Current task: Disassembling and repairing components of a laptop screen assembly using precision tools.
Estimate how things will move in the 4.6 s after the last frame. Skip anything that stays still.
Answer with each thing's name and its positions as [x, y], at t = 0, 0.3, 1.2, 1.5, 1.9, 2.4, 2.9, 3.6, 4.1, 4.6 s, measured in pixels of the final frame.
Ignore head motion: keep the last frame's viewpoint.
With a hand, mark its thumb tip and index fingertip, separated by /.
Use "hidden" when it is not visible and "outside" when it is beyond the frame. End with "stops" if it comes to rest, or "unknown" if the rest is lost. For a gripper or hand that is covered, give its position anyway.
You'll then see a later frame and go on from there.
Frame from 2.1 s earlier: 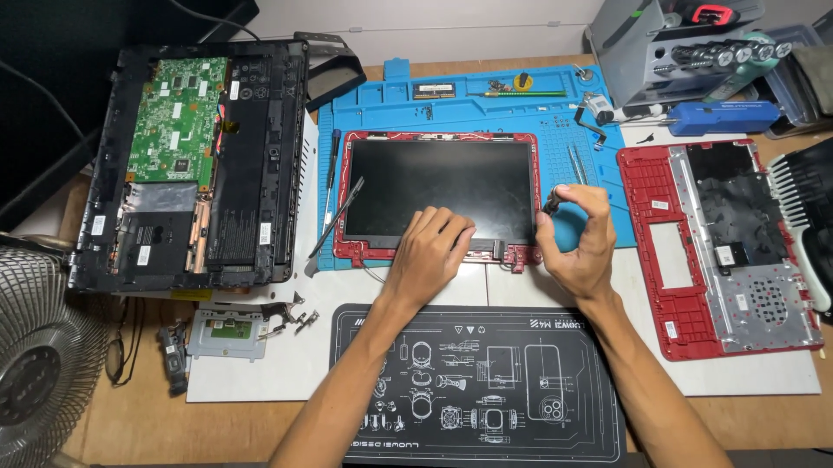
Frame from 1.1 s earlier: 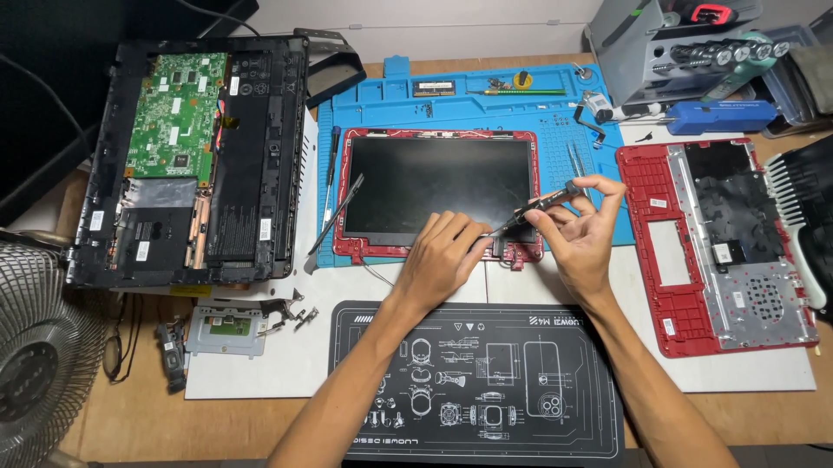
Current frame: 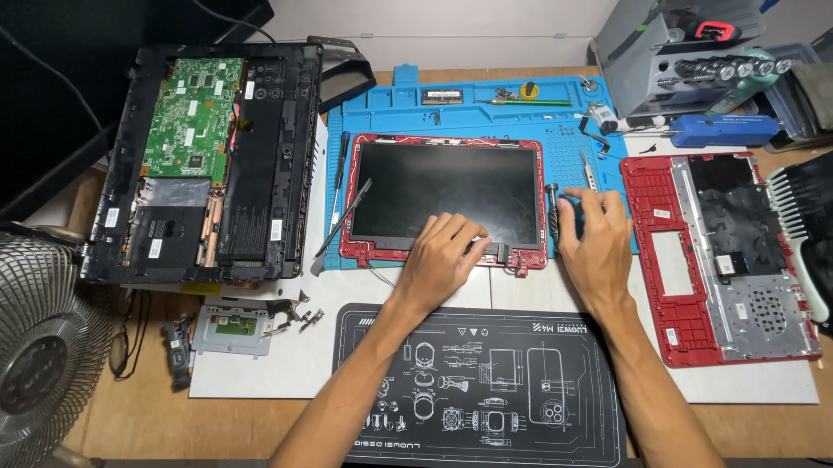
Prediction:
metal tweezers: [587, 173] [587, 182] [496, 218] [486, 221] [486, 222] [486, 222] [486, 219] [486, 220] [487, 219] [585, 168]
left hand: [485, 242]/[483, 238] [484, 234]/[481, 232] [458, 212]/[459, 211] [457, 211]/[458, 211] [458, 213]/[460, 212] [459, 213]/[460, 213] [460, 215]/[462, 210] [457, 211]/[461, 210] stops
right hand: [565, 205]/[569, 194] [590, 208]/[598, 189] [517, 238]/[509, 222] [515, 243]/[501, 228] [518, 239]/[499, 226] [521, 240]/[500, 225] [522, 238]/[500, 223] [523, 238]/[501, 223] [522, 236]/[501, 224] [593, 188]/[595, 170]

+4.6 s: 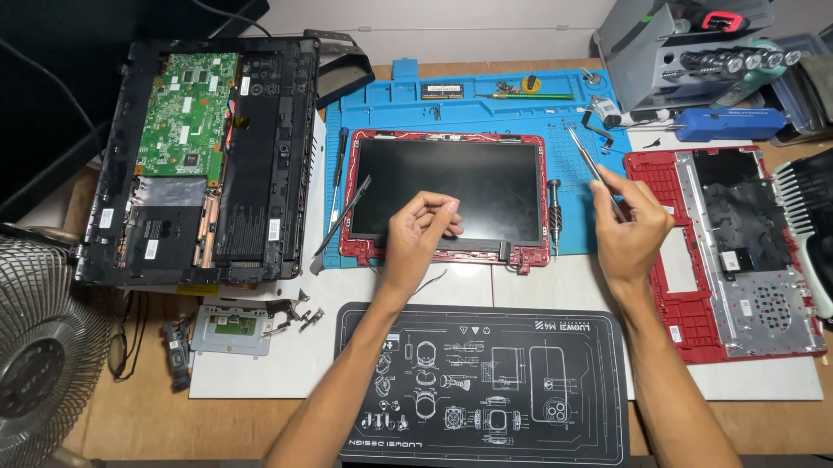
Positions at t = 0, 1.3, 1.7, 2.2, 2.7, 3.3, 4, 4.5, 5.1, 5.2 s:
metal tweezers: [590, 164] [588, 171] [587, 171] [586, 171] [589, 171] [581, 162] [576, 153] [582, 180] [577, 170] [577, 170]
left hand: [454, 206]/[457, 203] [446, 203]/[454, 205] [446, 202]/[454, 205] [445, 202]/[455, 205] [446, 201]/[454, 206] [446, 201]/[455, 205] [447, 201]/[455, 205] [399, 192]/[404, 191] [356, 213]/[361, 187] [356, 214]/[360, 188]
right hand: [597, 184]/[599, 166] [596, 183]/[596, 171] [594, 184]/[594, 172] [592, 183]/[592, 171] [593, 179]/[593, 167] [588, 175]/[585, 163] [584, 171]/[581, 160] [590, 196]/[597, 191] [542, 205]/[562, 213] [545, 206]/[563, 214]

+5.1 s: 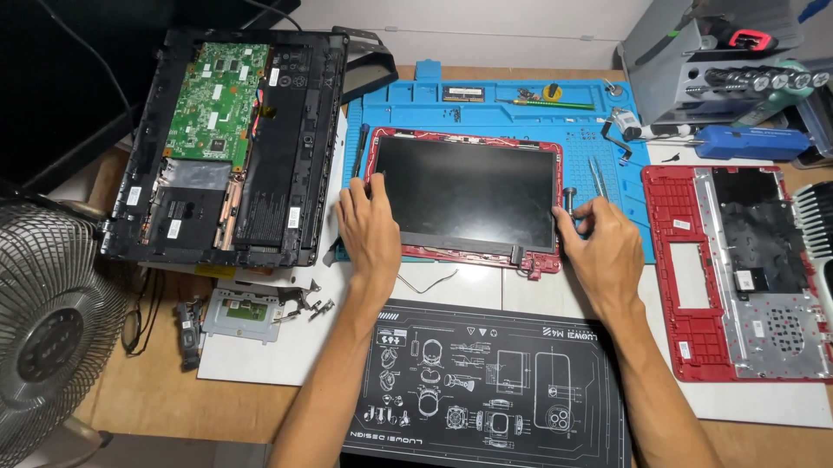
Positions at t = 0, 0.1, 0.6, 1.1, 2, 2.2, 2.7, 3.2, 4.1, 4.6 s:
black and silver precision screwdriver: [570, 203] [570, 203] [590, 200] [580, 211] [588, 213] [588, 209] [584, 194] [573, 198] [381, 197] [359, 208]
black pry tool: [335, 248] [335, 248] [335, 248] [335, 248] [335, 248] [333, 250] [333, 246] [313, 203] stops
left hand: [373, 209]/[380, 183] [373, 209]/[379, 184] [372, 210]/[381, 184] [374, 212]/[384, 185] [383, 224]/[388, 188] [373, 214]/[376, 189] [363, 207]/[370, 197] [390, 201]/[399, 189] [359, 224]/[377, 209] [350, 235]/[365, 201]
right hand: [558, 212]/[578, 221] [561, 213]/[579, 223] [594, 206]/[593, 208] [556, 213]/[574, 229] [566, 214]/[582, 235] [569, 208]/[586, 228] [591, 203]/[590, 196] [570, 204]/[580, 192] [405, 195]/[425, 159] [379, 216]/[388, 192]

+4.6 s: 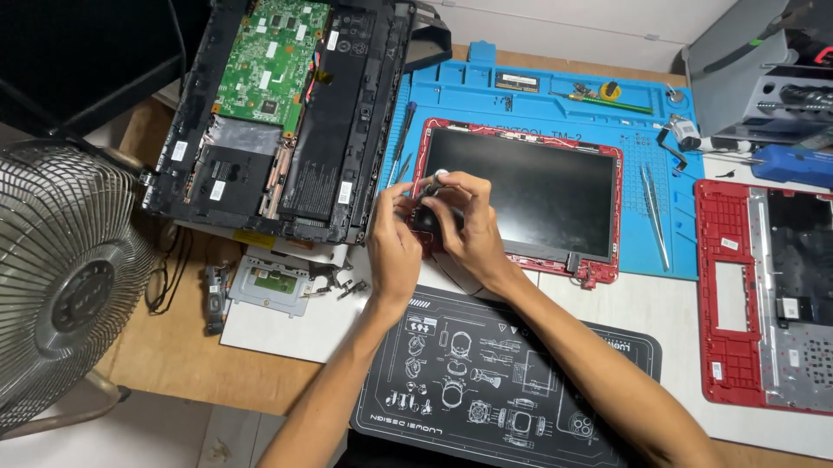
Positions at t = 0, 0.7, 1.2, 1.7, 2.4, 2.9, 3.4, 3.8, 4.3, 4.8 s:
black and silver precision screwdriver: [428, 191] [419, 193] [420, 196] [422, 196] [420, 195] [417, 200] [422, 196] [426, 192] [438, 185] [448, 182]
left hand: [392, 217]/[413, 183] [393, 215]/[414, 182] [407, 213]/[407, 179] [421, 215]/[408, 179] [421, 213]/[407, 183] [421, 211]/[410, 183] [418, 211]/[409, 185] [422, 212]/[411, 182] [420, 214]/[409, 188] [425, 212]/[422, 206]
right hand: [427, 200]/[443, 176] [418, 203]/[424, 180] [416, 208]/[427, 188] [417, 207]/[427, 186] [413, 212]/[422, 184] [414, 215]/[421, 191] [416, 212]/[426, 187] [422, 206]/[425, 181] [434, 198]/[449, 170] [444, 195]/[469, 162]

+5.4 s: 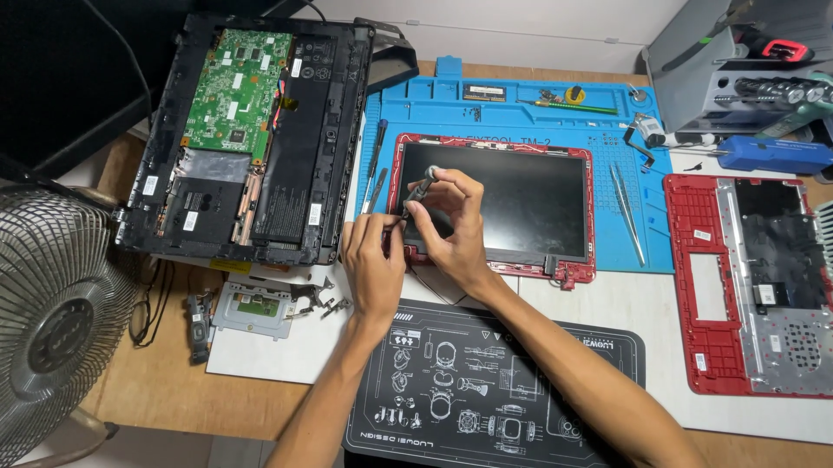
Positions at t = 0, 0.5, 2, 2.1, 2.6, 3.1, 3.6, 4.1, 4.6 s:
black and silver precision screwdriver: [418, 192] [437, 145] [395, 118] [401, 113] [403, 110] [403, 111] [401, 112] stops
right hand: [411, 205]/[438, 172] [433, 153]/[458, 126] [389, 125]/[397, 97] [398, 126]/[401, 94] [401, 121]/[404, 90] [401, 122]/[401, 95] [400, 122]/[403, 93] [390, 127]/[393, 96] [389, 125]/[396, 93]

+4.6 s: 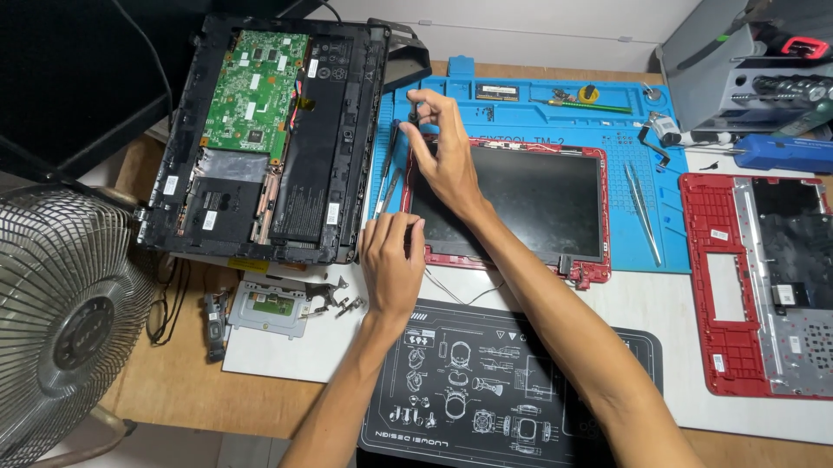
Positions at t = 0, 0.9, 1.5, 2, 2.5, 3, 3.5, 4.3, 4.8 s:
black and silver precision screwdriver: [414, 114] [424, 111] [461, 184] [460, 192] [464, 190] [464, 190] [465, 192] [665, 136] [647, 137]
right hand: [406, 125]/[414, 92] [421, 123]/[438, 84] [465, 182]/[471, 165] [464, 192]/[471, 172] [466, 193]/[473, 173] [461, 194]/[468, 174] [464, 194]/[473, 173] [659, 142]/[714, 111] [645, 143]/[678, 117]

